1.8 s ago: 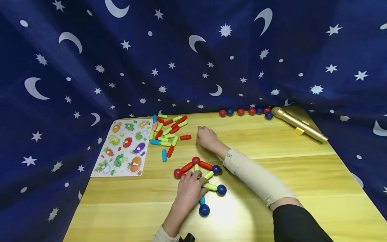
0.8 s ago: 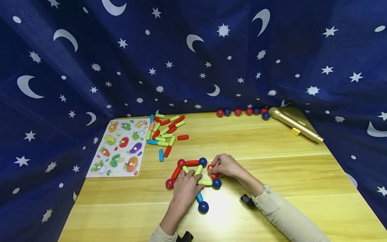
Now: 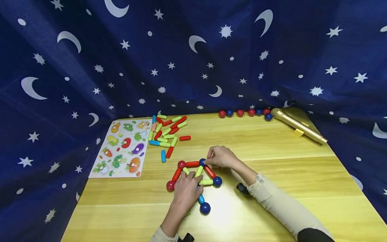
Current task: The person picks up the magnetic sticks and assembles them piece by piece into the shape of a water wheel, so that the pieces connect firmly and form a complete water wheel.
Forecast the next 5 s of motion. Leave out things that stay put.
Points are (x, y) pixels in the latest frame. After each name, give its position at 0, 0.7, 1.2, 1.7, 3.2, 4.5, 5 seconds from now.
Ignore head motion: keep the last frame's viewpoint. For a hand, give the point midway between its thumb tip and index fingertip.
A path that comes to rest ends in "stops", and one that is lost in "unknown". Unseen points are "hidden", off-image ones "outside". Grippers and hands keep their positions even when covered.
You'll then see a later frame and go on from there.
red magnetic stick: (210, 172) (195, 166) (196, 166) (194, 165) (183, 169) (178, 171) (178, 172)
red magnetic stick: (185, 138) (189, 138) (215, 150) (213, 176) (202, 166) (195, 164) (195, 164)
blue magnetic stick: (163, 156) (163, 156) (163, 156) (163, 156) (163, 156) (211, 161) (214, 175)
left hand: (207, 183) (203, 180) (211, 191) (211, 190) (207, 189) stops
right hand: (209, 162) (196, 142) (218, 152) (217, 173) (187, 156) (213, 162) (218, 175)

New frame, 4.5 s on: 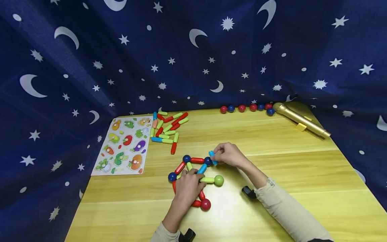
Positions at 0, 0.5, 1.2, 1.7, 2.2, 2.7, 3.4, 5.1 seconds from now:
red magnetic stick: (180, 168) (180, 168) (180, 172) (175, 178) (175, 180) (176, 180) (176, 181) (176, 186)
red magnetic stick: (197, 161) (197, 160) (196, 162) (186, 163) (183, 165) (184, 165) (184, 164) (183, 167)
blue magnetic stick: (213, 157) (216, 171) (214, 169) (205, 164) (202, 162) (200, 160) (202, 160) (202, 163)
red magnetic stick: (174, 148) (174, 148) (174, 148) (174, 148) (174, 150) (190, 149) (213, 149) hidden
right hand: (216, 158) (221, 172) (217, 170) (208, 164) (177, 145) (187, 138) (213, 148) unknown

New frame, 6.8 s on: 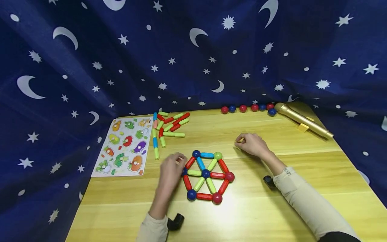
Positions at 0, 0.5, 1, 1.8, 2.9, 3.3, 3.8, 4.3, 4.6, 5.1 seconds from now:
lime green magnetic stick: (157, 153) (160, 150) (164, 146) (207, 171) (205, 171) (205, 171) (205, 172) hidden hidden hidden
dark blue magnetic ball: (272, 112) (272, 112) (272, 112) (272, 112) (271, 113) (270, 118) (242, 130) (205, 167) stops
right hand: (241, 143) (241, 149) (244, 153) (245, 149) (276, 114) (275, 118) (243, 130) (207, 170) (206, 171) (192, 136)

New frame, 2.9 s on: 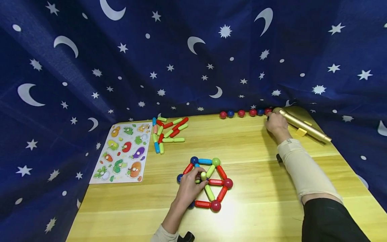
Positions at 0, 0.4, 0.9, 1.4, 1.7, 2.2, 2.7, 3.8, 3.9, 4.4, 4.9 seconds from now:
dark blue magnetic ball: (268, 117) (268, 122) (240, 135) (204, 172) stops
lime green magnetic stick: (179, 140) (179, 140) (179, 140) (179, 140) (179, 140) (179, 140) (176, 141) (205, 149) (210, 147) (216, 151) (216, 151)
right hand: (274, 119) (273, 122) (242, 135) (206, 175) (205, 176) (190, 141) (179, 142) (209, 149) (214, 150) (220, 152) (220, 153)

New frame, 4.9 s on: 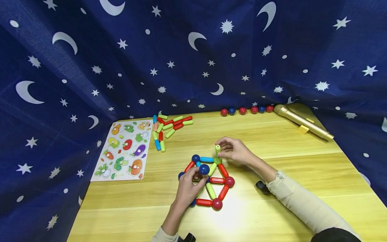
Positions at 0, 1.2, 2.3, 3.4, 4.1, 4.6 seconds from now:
lime green magnetic stick: (218, 149) (210, 161) (210, 161) (208, 157) stops
lime green magnetic stick: (187, 123) (187, 123) (186, 122) (216, 154) stops
red magnetic ball: (224, 112) (224, 112) (224, 112) (224, 112) (223, 117) (222, 121)
left hand: (210, 176) (207, 171) (211, 166) stops
right hand: (221, 151) (213, 162) (191, 126) (219, 153) (226, 113) (225, 121)

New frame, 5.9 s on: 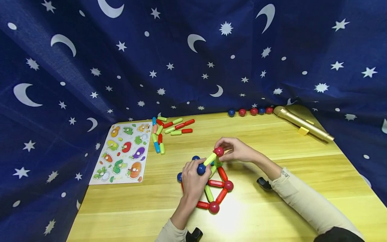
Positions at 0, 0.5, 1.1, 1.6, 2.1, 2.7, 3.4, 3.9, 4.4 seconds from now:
blue magnetic stick: hidden (212, 170) (201, 166) (193, 163) (190, 161) (191, 160) hidden hidden hidden
red magnetic stick: (223, 174) (223, 184) (222, 185) (213, 169) (211, 164) (211, 164) (209, 161) (209, 160) (212, 163)
dark blue magnetic ball: (201, 169) (198, 170) (200, 177) (198, 174) (198, 170) (198, 170) (199, 169) (197, 168) hidden
lime green magnetic stick: (210, 159) (210, 166) (210, 169) (200, 159) (198, 156) stops
lime green magnetic stick: (218, 160) (221, 170) (219, 170) (210, 161) (202, 152) stops
red magnetic ball: (219, 152) (223, 162) (220, 161) (202, 149) (199, 145) stops
red magnetic stick: (187, 131) (187, 131) (187, 131) (187, 131) (187, 131) (189, 132) (214, 166) (212, 167) (209, 168)
left hand: (212, 164) (212, 168) (213, 173) (207, 172) (205, 172) (205, 171) (209, 170) (215, 170) (212, 169)
right hand: (221, 156) (224, 165) (220, 165) (204, 153) (201, 129) (192, 134) (218, 167) (215, 170) (198, 129)

